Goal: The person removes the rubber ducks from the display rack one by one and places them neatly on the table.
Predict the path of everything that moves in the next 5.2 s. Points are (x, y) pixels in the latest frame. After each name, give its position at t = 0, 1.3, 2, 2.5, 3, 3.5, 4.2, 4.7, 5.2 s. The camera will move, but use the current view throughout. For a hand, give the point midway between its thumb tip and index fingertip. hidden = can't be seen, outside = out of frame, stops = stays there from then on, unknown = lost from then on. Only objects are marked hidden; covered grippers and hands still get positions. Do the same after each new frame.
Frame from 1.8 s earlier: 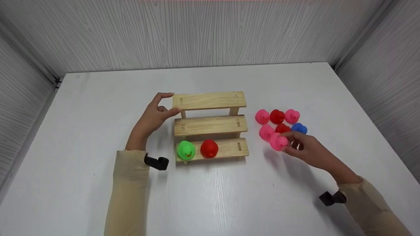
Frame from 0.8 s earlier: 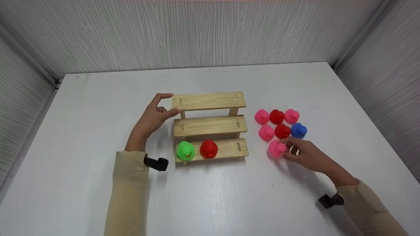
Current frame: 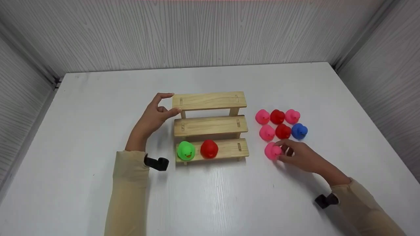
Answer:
right hand: (273, 151) (273, 143) (249, 146) (231, 144) (213, 147) (206, 148) (205, 148) (206, 148) (211, 147)

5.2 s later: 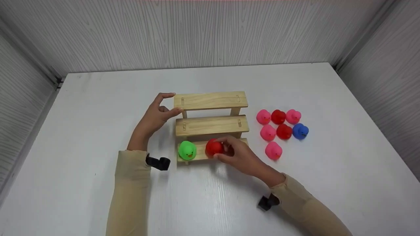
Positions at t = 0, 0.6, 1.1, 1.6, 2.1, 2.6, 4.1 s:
red rubber duck: (214, 148) (238, 145) (262, 141) (280, 138) (293, 139) (297, 140) (291, 149)
right hand: (212, 147) (236, 144) (261, 141) (279, 140) (292, 140) (296, 141) (289, 148)

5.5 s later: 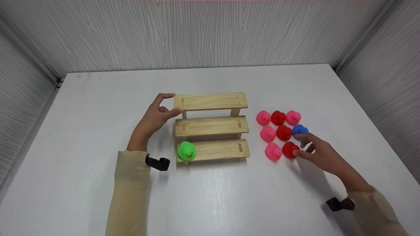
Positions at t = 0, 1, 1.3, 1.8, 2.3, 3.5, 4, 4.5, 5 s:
green rubber duck: (187, 151) (187, 151) (187, 151) (187, 151) (187, 151) (187, 151) (186, 151) (190, 152) (203, 150)
right hand: (291, 143) (260, 140) (248, 141) (228, 143) (215, 145) (187, 150) (184, 149) (189, 151) (202, 150)

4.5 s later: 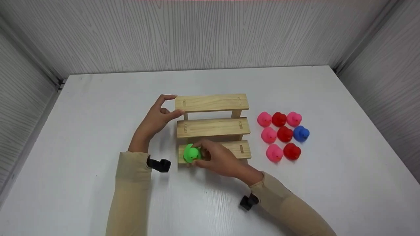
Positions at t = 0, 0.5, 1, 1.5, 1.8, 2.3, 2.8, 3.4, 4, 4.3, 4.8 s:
green rubber duck: (192, 153) (204, 152) (226, 149) (250, 142) (261, 141) (280, 138) (296, 140) (312, 141) (313, 146) (312, 150) (310, 150)
right hand: (190, 153) (203, 152) (226, 149) (250, 143) (260, 141) (280, 140) (295, 141) (311, 140) (312, 145) (310, 148) (307, 148)

